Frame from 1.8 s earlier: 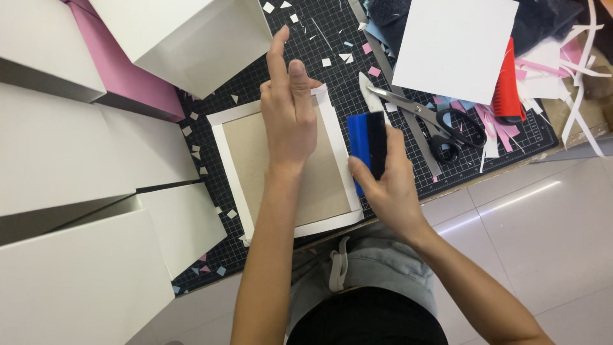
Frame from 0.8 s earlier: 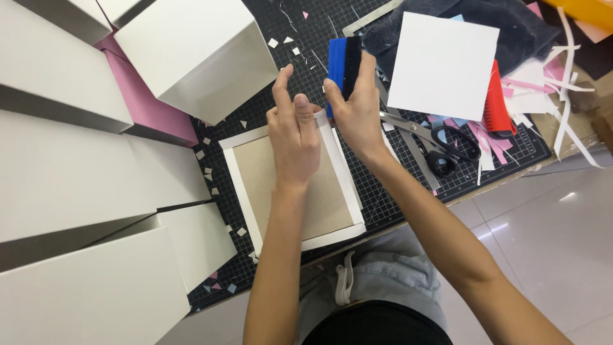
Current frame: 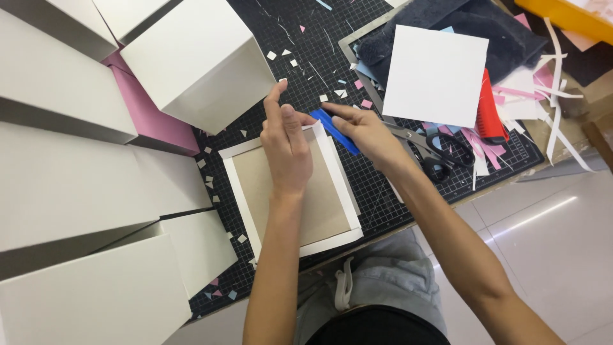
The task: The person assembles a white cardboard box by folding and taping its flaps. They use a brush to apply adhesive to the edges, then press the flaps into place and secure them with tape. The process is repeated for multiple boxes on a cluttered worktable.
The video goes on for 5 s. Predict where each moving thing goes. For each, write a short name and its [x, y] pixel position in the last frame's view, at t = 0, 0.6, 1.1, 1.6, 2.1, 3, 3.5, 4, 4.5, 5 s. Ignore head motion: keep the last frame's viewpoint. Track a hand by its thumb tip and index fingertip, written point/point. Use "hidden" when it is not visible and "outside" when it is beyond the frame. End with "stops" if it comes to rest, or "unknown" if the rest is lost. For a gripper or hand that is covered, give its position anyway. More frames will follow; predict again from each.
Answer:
white-edged cardboard box lid: [291, 193] [286, 190] [290, 196] [290, 197] [290, 194] [286, 190] [279, 200] [268, 204] [267, 207] [296, 186]
blue and black squeegee: [335, 131] [340, 187] [355, 219] [370, 175] stops
black-handled scissors: [421, 142] [421, 142] [421, 142] [421, 142] [415, 150] [401, 239] [359, 208] [254, 237] [253, 240] [332, 85]
left hand: [288, 108]/[291, 82] [290, 108]/[299, 80] [297, 110]/[306, 82] [363, 237]/[355, 194] [341, 236]/[340, 230] [340, 234]/[336, 235] [324, 247]/[330, 237] [320, 247]/[322, 245] [319, 246]/[319, 245] [294, 156]/[304, 127]
right hand: [335, 118]/[326, 102] [369, 182]/[332, 170] [375, 210]/[344, 200] [459, 129]/[455, 122] [436, 183]/[440, 154] [407, 249]/[413, 231] [394, 230]/[368, 192] [306, 193]/[262, 212] [312, 196]/[261, 216] [381, 106]/[338, 69]

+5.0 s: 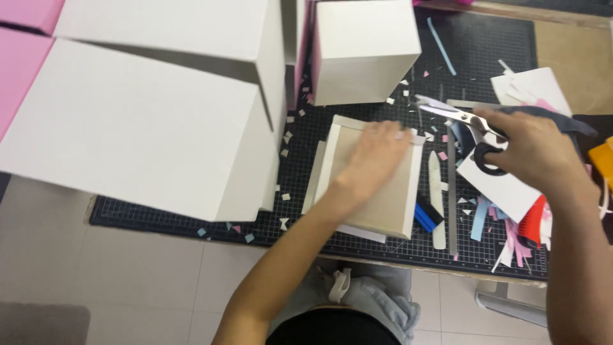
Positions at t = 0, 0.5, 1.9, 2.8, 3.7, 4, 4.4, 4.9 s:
white-edged cardboard box lid: [371, 178] [355, 183] [386, 168] [376, 165] [375, 166] [387, 170] [363, 172] [365, 166]
black-handled scissors: [469, 119] [503, 170] [425, 255] [380, 187] [371, 159] [475, 174] [454, 194] [454, 194]
left hand: [387, 155]/[408, 139] [299, 171]/[306, 158] [404, 219]/[408, 213] [393, 217]/[403, 211] [384, 216]/[396, 209] [379, 216]/[384, 217] [379, 218]/[408, 203] [398, 204]/[410, 197]
right hand: [485, 156]/[468, 112] [498, 214]/[513, 167] [421, 281]/[436, 260] [425, 208]/[387, 183] [420, 167]/[378, 149] [496, 217]/[480, 178] outside outside

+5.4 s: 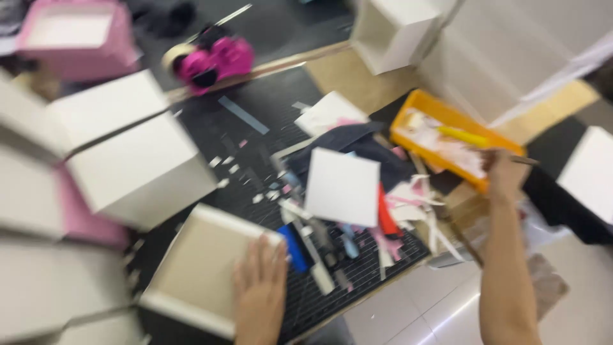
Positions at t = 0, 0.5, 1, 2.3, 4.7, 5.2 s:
wooden-handled glue brush: [508, 158] [320, 305] outside [322, 281] [495, 152] [346, 277]
left hand: [277, 277]/[284, 247] [258, 338]/[236, 326] [252, 332]/[230, 314] [257, 330]/[233, 314] unknown
right hand: [498, 150]/[487, 153] [315, 299]/[299, 301] [263, 341]/[264, 341] [291, 263]/[289, 272] [476, 151]/[474, 157] [332, 272]/[326, 278]

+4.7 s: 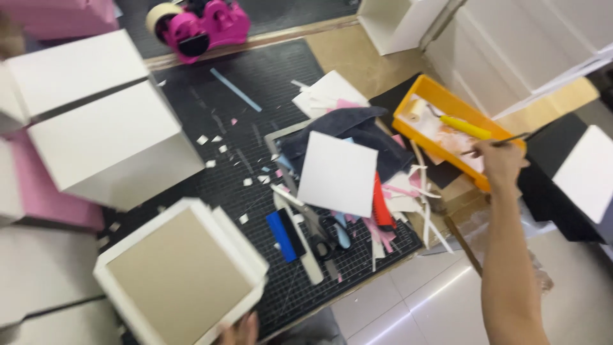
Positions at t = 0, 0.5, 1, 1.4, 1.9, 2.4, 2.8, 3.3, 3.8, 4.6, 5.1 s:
white-edged cardboard box lid: hidden [197, 260] [195, 255] [199, 257] [197, 257] [206, 249] [207, 253] [204, 254] [208, 252] [197, 257] [185, 264]
wooden-handled glue brush: [498, 144] [342, 266] [313, 330] [338, 271] [346, 242] outside outside [312, 306] [362, 218] [314, 245] [453, 173]
right hand: [479, 142]/[476, 148] [327, 260]/[320, 266] [269, 306]/[264, 313] [292, 256]/[286, 260] [309, 236]/[301, 241] [262, 330]/[256, 332] [264, 326]/[258, 330] [276, 291]/[272, 291] [333, 205]/[328, 209] [279, 251]/[273, 255] [425, 158]/[414, 163]

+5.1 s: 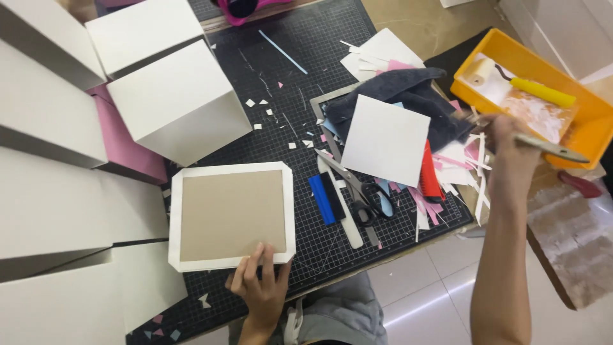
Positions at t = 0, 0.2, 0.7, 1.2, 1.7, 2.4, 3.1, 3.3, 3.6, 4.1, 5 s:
white-edged cardboard box lid: [233, 216] [232, 216] [231, 217] [227, 217] [235, 215] [231, 224] [232, 229] stops
blue and black squeegee: [327, 198] [327, 198] [327, 198] [327, 198] [299, 188] [309, 247] [261, 145] [257, 157] [258, 163] [258, 152] [259, 165]
wooden-handled glue brush: [522, 138] [363, 190] [462, 112] hidden hidden hidden hidden hidden hidden hidden hidden
left hand: [292, 255]/[269, 248] [293, 257]/[270, 249] [293, 256]/[267, 249] [266, 241]/[257, 218] [256, 165]/[250, 159] [256, 172]/[252, 160] [282, 193]/[226, 152] [279, 194]/[226, 150] [279, 195]/[225, 149] [279, 197]/[229, 149] [265, 199]/[218, 149]
right hand: [488, 121]/[474, 127] [342, 191]/[332, 191] [442, 105]/[443, 100] [493, 169]/[494, 145] [302, 183]/[303, 177] [313, 253]/[308, 230] [256, 154]/[258, 149] [258, 155]/[257, 148] [261, 156]/[263, 150] [257, 143]/[261, 139] [265, 163]/[262, 148]

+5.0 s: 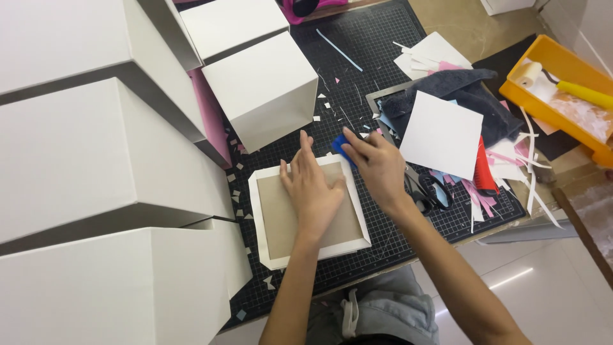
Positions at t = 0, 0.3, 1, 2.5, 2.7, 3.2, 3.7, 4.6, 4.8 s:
blue and black squeegee: [343, 147] [349, 154] [352, 195] [361, 229] [359, 232] [361, 229] [345, 179] [333, 142] [385, 142]
left hand: [340, 182]/[302, 131] [323, 161]/[290, 134] [322, 151]/[293, 133] [329, 149]/[302, 133] [329, 149]/[304, 134] [329, 149]/[305, 133] [321, 148]/[302, 133] [320, 155]/[288, 136] [320, 153]/[291, 134]
right hand: [342, 146]/[340, 132] [347, 154]/[345, 140] [357, 198]/[354, 184] [372, 233]/[366, 211] [368, 234]/[365, 212] [373, 225]/[364, 206] [359, 179]/[350, 164] [348, 139]/[334, 127] [375, 154]/[388, 113]

